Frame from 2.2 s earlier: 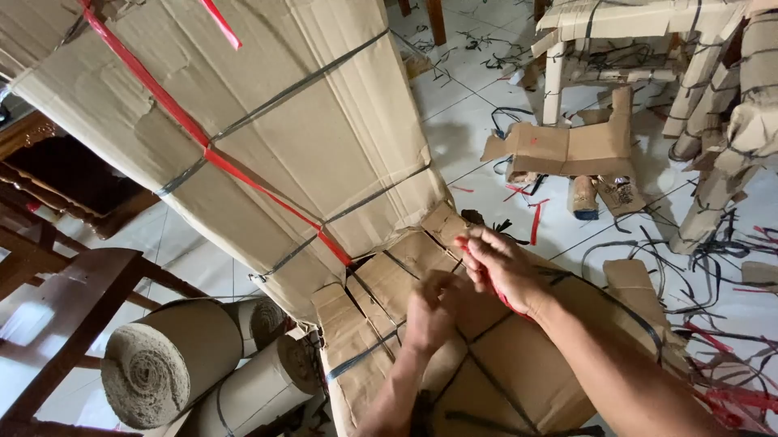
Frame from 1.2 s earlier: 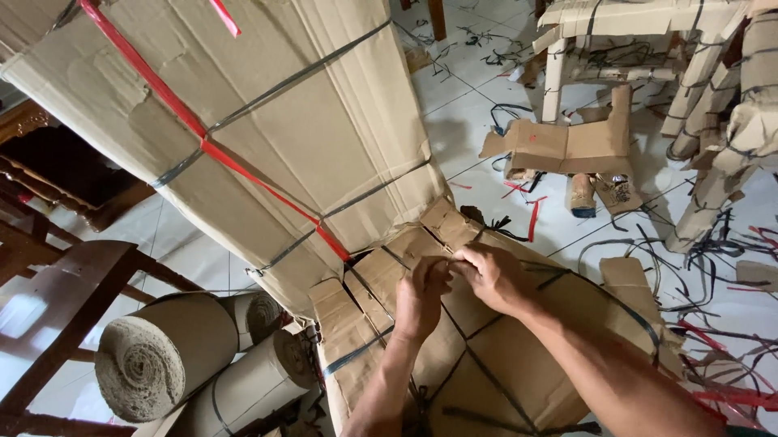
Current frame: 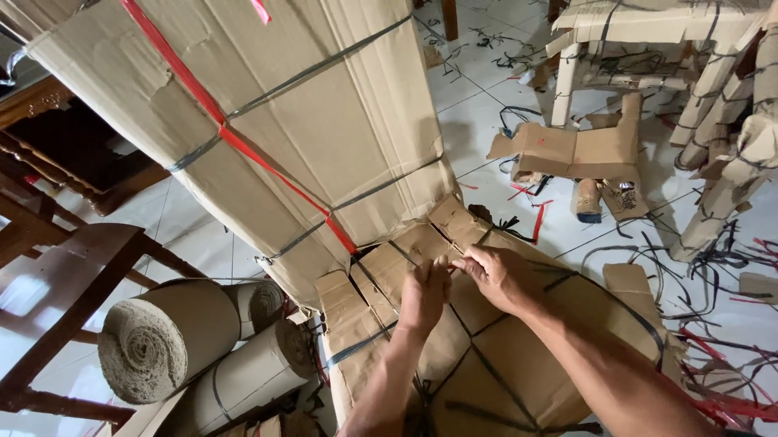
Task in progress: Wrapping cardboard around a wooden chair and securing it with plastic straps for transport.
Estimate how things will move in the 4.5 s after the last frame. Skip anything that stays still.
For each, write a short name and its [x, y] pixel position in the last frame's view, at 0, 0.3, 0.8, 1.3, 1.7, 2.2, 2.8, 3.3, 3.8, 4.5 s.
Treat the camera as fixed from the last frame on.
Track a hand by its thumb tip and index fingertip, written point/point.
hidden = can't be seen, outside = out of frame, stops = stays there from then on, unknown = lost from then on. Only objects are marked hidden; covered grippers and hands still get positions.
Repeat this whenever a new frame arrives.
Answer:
long red plastic strap: [453, 263] [452, 262] [445, 257] [458, 248] [433, 243] [602, 363] [657, 383] [658, 388] [675, 344] [418, 245]
left hand: [441, 259]/[448, 288] [443, 264]/[443, 271] [426, 250]/[431, 271] [399, 240]/[398, 232] [391, 244]/[395, 233] [393, 244]/[396, 232] [403, 246]/[411, 231] [410, 253]/[417, 233] [419, 245]/[409, 254] [413, 252]/[405, 258]
right hand: [461, 263]/[466, 268] [458, 264]/[463, 263] [457, 262]/[463, 260] [470, 258]/[477, 260] [432, 245]/[437, 248] [422, 239]/[427, 250] [415, 232]/[422, 238] [425, 232]/[427, 240] [436, 254]/[429, 242] [436, 248]/[425, 242]

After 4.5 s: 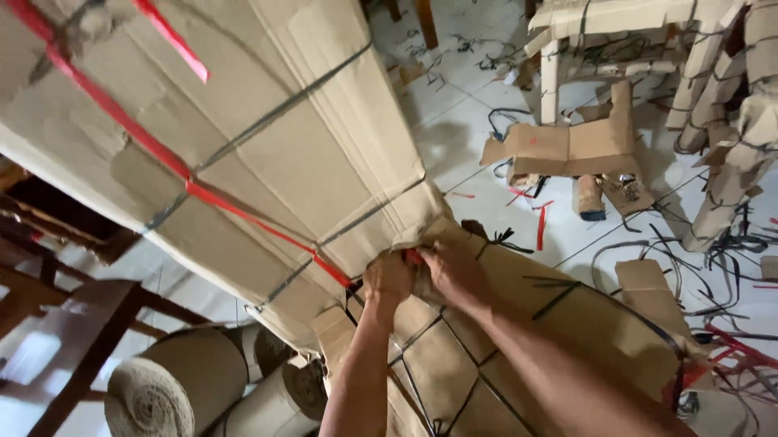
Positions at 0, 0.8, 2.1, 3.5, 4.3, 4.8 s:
long red plastic strap: [415, 256] [414, 260] [411, 263] [408, 268] stops
left hand: [410, 263]/[402, 269] [401, 271]/[395, 275] [410, 287]/[395, 274] stops
right hand: [434, 261]/[422, 254] [433, 264]/[420, 260] [426, 276]/[415, 264] [423, 271]/[414, 266] [419, 275]/[413, 274] [425, 284]/[414, 278]

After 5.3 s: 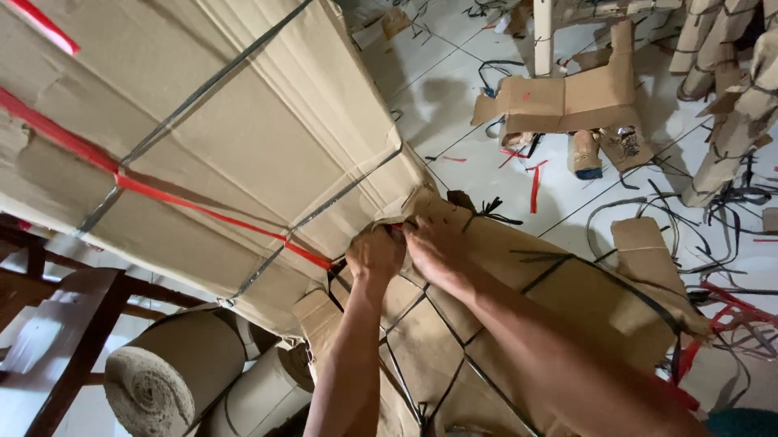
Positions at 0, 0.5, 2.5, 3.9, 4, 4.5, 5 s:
cardboard-wrapped chair: [325, 222] [325, 222] [361, 195] [342, 189] [342, 192] [364, 211] [363, 204]
long red plastic strap: [399, 227] [486, 270] [358, 361] stops
left hand: [389, 239]/[384, 247] [392, 233]/[386, 241] [276, 408]/[266, 412] [333, 412]/[346, 405] [345, 415]/[340, 406] [280, 397]/[295, 397] [379, 270]/[364, 255]
right hand: [416, 238]/[412, 235] [406, 229]/[403, 233] [522, 288]/[508, 264] [409, 190]/[412, 181] [413, 190]/[419, 188] [435, 244]/[449, 222] [512, 286]/[513, 251]

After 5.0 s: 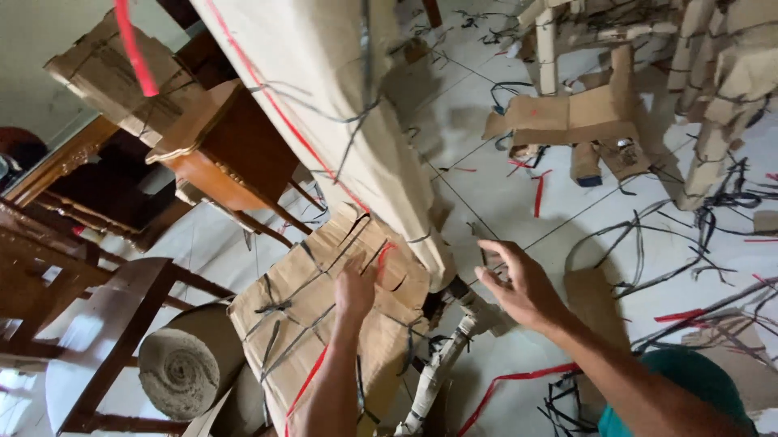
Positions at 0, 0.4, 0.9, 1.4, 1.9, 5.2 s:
long red plastic strap: [319, 362] [307, 336] [307, 331] [318, 330] [318, 335] [200, 232]
left hand: [375, 267]/[364, 256] [364, 254]/[363, 252] [370, 269]/[366, 267] [383, 262]/[381, 263] [388, 255]/[390, 258] [87, 175]/[118, 183]
right hand: [478, 272]/[482, 245] [496, 242]/[498, 225] [463, 241]/[458, 231] [428, 238]/[427, 249] [433, 238]/[427, 245] unknown

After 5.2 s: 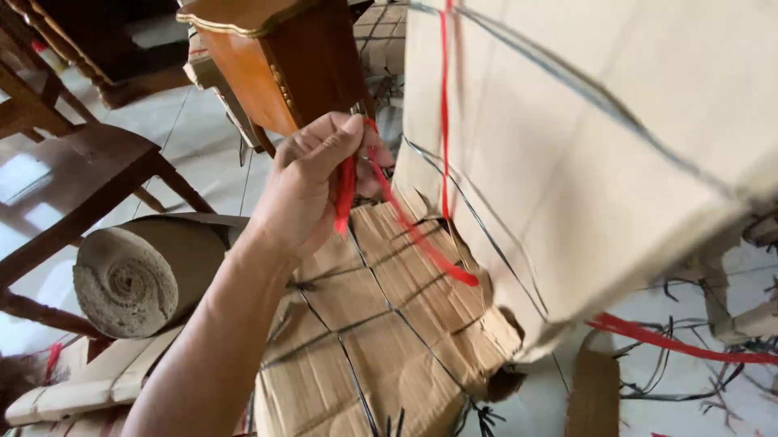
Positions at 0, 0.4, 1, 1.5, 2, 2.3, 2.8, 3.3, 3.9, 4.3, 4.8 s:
long red plastic strap: [419, 237] [454, 215] [771, 33] hidden outside outside [673, 18] [383, 27] [396, 35] [413, 47] [435, 146]
left hand: [354, 118]/[371, 138] [366, 14]/[400, 63] outside outside outside outside [685, 60]/[703, 52] outside/[356, 38] [444, 89]/[451, 89] [417, 122]/[431, 113] [454, 231]/[451, 235]

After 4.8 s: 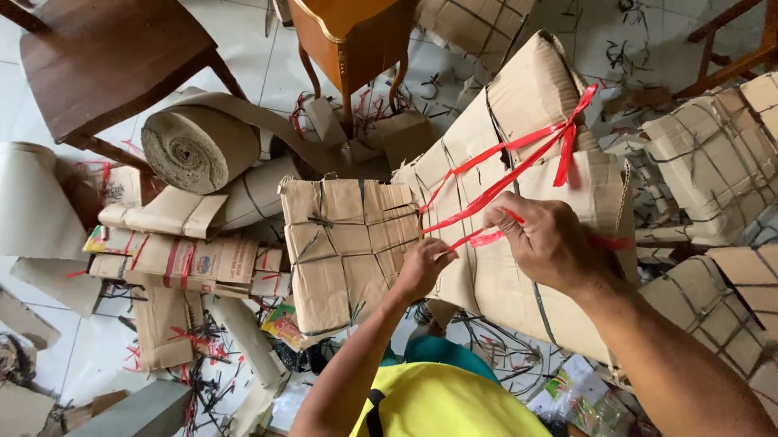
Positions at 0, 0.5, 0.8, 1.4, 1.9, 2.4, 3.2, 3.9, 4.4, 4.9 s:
long red plastic strap: [472, 233] [460, 233] [459, 233] [462, 237] [462, 235] [462, 237] [451, 239] [449, 227] stops
left hand: [458, 255]/[454, 253] [424, 254]/[428, 254] [420, 257]/[416, 247] [434, 258]/[427, 250] [430, 260]/[430, 256] [438, 263]/[432, 254] [420, 257]/[420, 262] [431, 258]/[433, 262] [441, 248]/[443, 260] [444, 243]/[447, 255]
right hand: [487, 209]/[493, 228] [484, 197]/[486, 213] [490, 186]/[489, 204] [488, 191]/[490, 207] [496, 184]/[495, 202] [495, 186]/[495, 204] [484, 180]/[482, 198] [485, 178]/[486, 198] [492, 175]/[489, 196] [479, 197]/[479, 196]

